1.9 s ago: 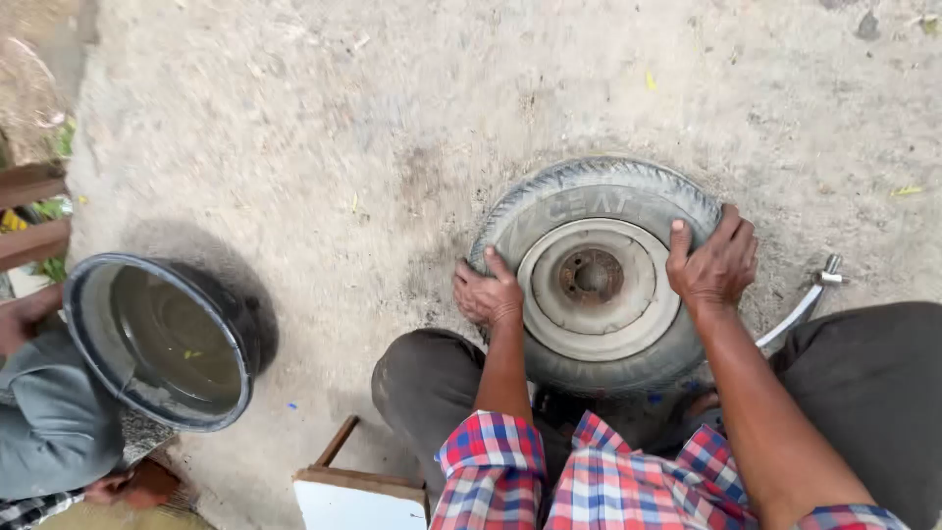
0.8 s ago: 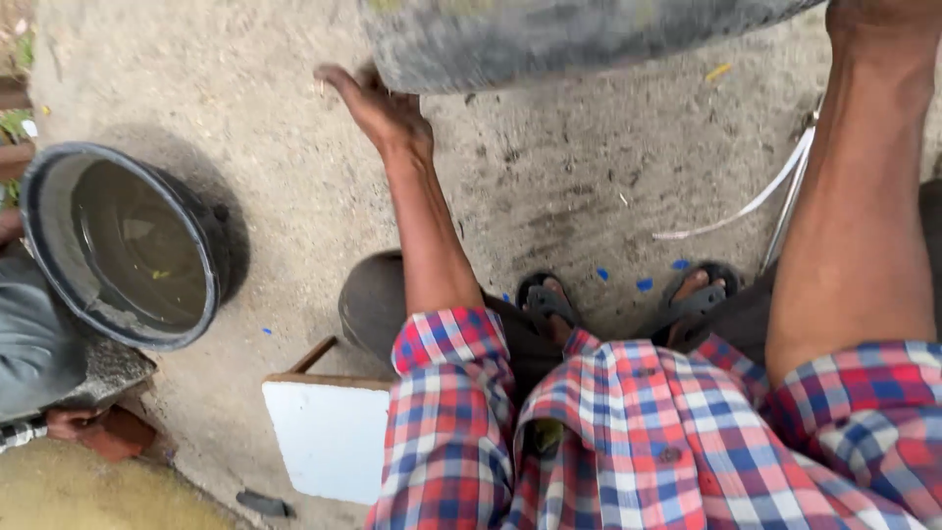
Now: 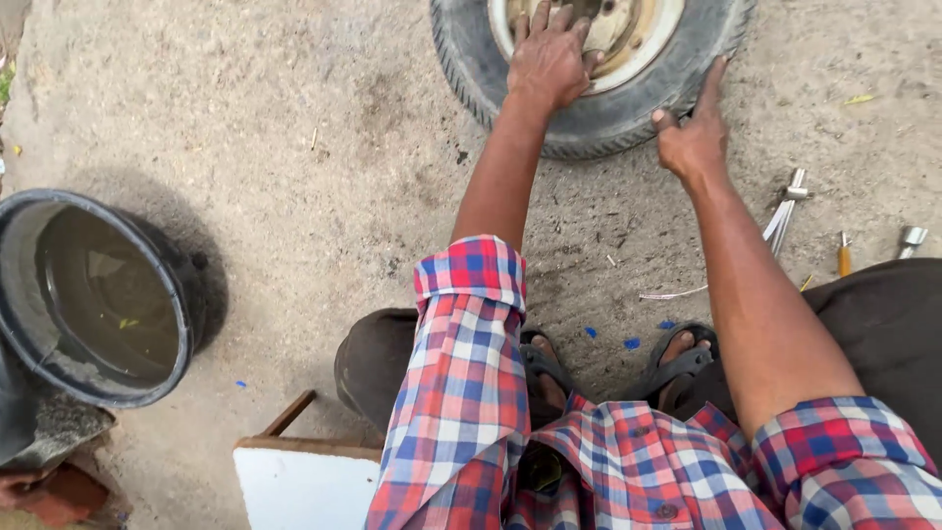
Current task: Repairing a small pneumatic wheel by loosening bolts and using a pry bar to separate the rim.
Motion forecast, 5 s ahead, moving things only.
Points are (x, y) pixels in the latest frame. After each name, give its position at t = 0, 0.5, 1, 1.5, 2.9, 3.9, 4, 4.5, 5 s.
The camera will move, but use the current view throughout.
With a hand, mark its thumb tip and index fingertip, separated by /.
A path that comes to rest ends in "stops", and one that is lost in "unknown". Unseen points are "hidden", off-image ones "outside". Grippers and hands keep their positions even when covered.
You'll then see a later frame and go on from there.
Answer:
small wheel with grey tire: (589, 37) (579, 63) (568, 135) (575, 129) (530, 122) stops
long steel sliding T-handle bar: (782, 228) (782, 228) (782, 228) (782, 228) (782, 228) (782, 228) (782, 228) (782, 228) (788, 110)
steel socket with extension: (911, 241) (911, 241) (911, 241) (911, 241) hidden (566, 164) (586, 142) stops
left hand: (600, 57)/(584, 19) (588, 103)/(583, 83) (588, 136)/(567, 135) (579, 158)/(577, 149) (560, 189)/(526, 152) (569, 190)/(536, 155) (574, 189)/(540, 153) (575, 159)/(536, 124) (578, 165)/(541, 129)
right hand: (655, 118)/(739, 52) (623, 141)/(681, 186) (668, 131)/(761, 99) (652, 125)/(720, 56) unknown

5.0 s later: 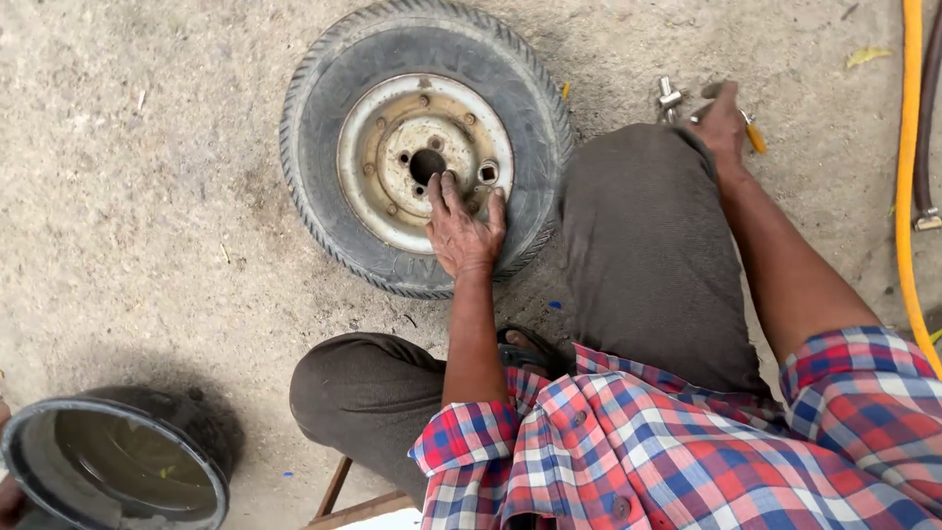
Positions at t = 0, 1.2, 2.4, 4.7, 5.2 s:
small wheel with grey tire: (427, 155) (427, 155) (427, 155) (449, 139) (378, 197)
long steel sliding T-handle bar: (670, 103) (604, 14) (526, 130) (649, 49) (643, 75)
steel socket with extension: (487, 174) (487, 174) (486, 167) (536, 107) (517, 138)
left hand: (495, 191)/(442, 171) (507, 197)/(456, 174) (501, 184)/(452, 164) (404, 157)/(319, 118) (584, 164)/(573, 118)
right hand: (679, 119)/(699, 96) (595, 58)/(594, 39) (502, 166)/(514, 140) unknown

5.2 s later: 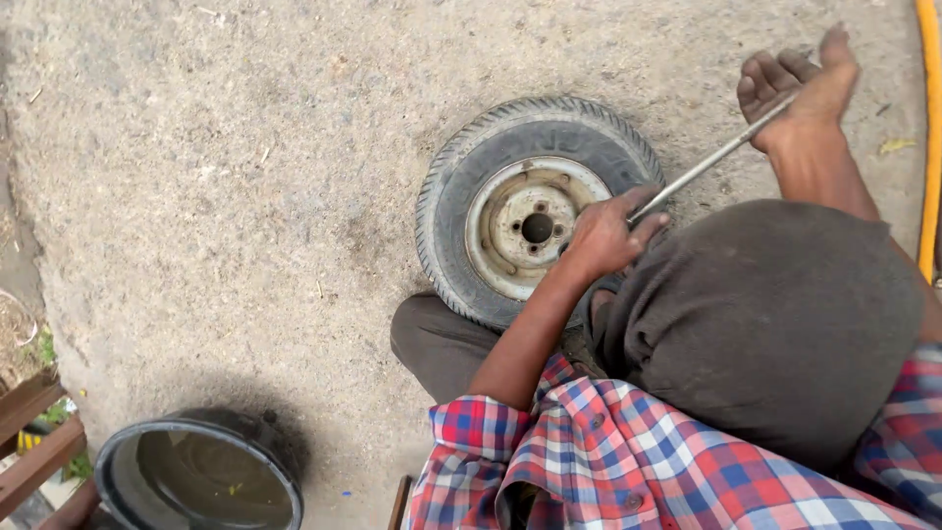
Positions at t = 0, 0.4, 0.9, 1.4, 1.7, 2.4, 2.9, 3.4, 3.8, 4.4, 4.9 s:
long steel sliding T-handle bar: (714, 159) (715, 166) (674, 141) (664, 161) (545, 208) (598, 252) (608, 260) (624, 244) (633, 239) (638, 238) (646, 246)
steel socket with extension: (591, 206) (576, 225) hidden hidden hidden (584, 216) (591, 237) (598, 226) (600, 228) (606, 225) (614, 233)
left hand: (661, 233)/(649, 193) (647, 232)/(634, 228) (628, 193)/(618, 190) (705, 97)/(730, 70) (536, 163)/(514, 165) (547, 282)/(533, 280) (552, 287)/(542, 286) (559, 288)/(543, 288) (566, 292)/(557, 293) (591, 295)/(590, 298) (612, 306)/(612, 314)

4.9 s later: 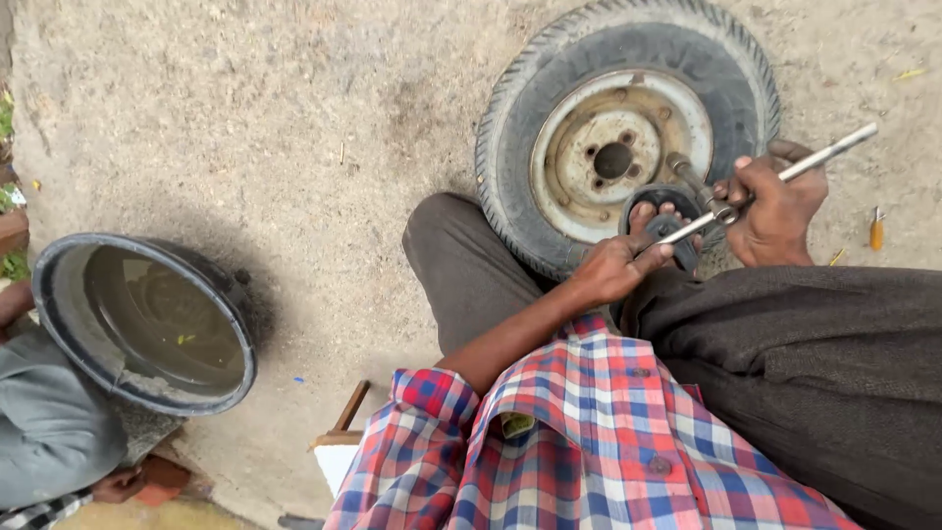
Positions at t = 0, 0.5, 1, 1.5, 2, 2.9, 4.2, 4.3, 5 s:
long steel sliding T-handle bar: (743, 203) (716, 159) (741, 208) (725, 184) (741, 176) (753, 166) (746, 163) (741, 165) (719, 159)
steel socket with extension: (695, 183) (681, 163) (692, 169) (703, 174) (705, 177) (704, 168) (690, 158) (702, 157) (688, 152)
left hand: (671, 257)/(659, 266) (740, 270)/(725, 256) (779, 158)/(785, 112) (679, 247)/(659, 260) (660, 204)/(652, 193) (677, 256)/(670, 254) (450, 184)/(440, 174) (457, 193)/(448, 182) (465, 194)/(458, 187)
right hand: (747, 158)/(774, 140) (700, 164)/(717, 120) (724, 234)/(711, 217) (790, 125)/(802, 116) (702, 201)/(728, 149) (717, 209)/(763, 136) (726, 213)/(679, 194) (727, 206)/(708, 166) (715, 175)/(712, 130)

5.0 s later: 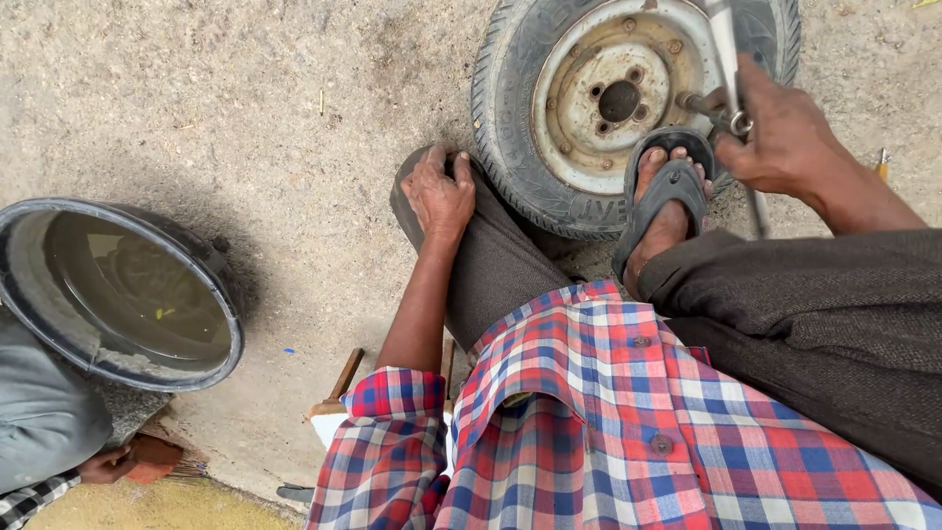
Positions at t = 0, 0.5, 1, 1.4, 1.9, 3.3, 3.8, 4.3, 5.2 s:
long steel sliding T-handle bar: (737, 115) (752, 108) (755, 123) (763, 115) (750, 97) (892, 89) (884, 85) (868, 91) (753, 79)
steel socket with extension: (704, 107) (710, 116) (716, 114) (712, 100) (712, 109) (769, 94) (775, 87) (760, 81) (709, 67)
small rusty rim bolt: hidden hidden hidden hidden hidden (686, 100) (681, 121) hidden hidden
left hand: (463, 157)/(455, 149) (464, 157)/(457, 151) (467, 156)/(459, 150) (465, 154)/(457, 146) (466, 156)/(457, 148) (467, 152)/(457, 142) (465, 150)/(450, 140) (472, 154)/(456, 144) (596, 96)/(589, 73)
right hand: (733, 132)/(731, 82) (727, 149)/(752, 83) (733, 148)/(748, 78) (755, 131)/(725, 101) (728, 136)/(740, 91) (860, 72)/(888, 23) (877, 65)/(896, 31) (844, 83)/(870, 61) (727, 79)/(751, 71)

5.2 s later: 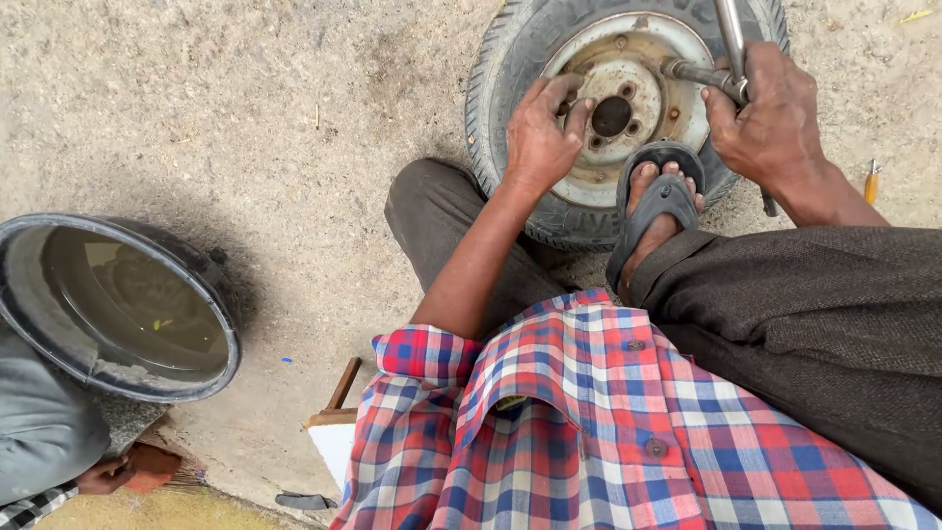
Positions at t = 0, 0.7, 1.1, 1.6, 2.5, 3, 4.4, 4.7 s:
long steel sliding T-handle bar: (742, 85) (702, 67) (701, 53) (760, 99) (815, 135) (873, 61) outside (564, 110)
steel socket with extension: (698, 74) (676, 70) hidden hidden hidden hidden hidden hidden
left hand: (586, 105)/(579, 82) (608, 57)/(582, 17) (674, 33)/outside (705, 76)/(711, 52) (739, 106)/(715, 73) (742, 109)/(707, 96) unknown
right hand: (716, 85)/(739, 78) (704, 98)/(718, 80) (704, 104)/(727, 30) (776, 140)/(775, 125) outside outside (675, 101)/outside (683, 123)/(646, 71)

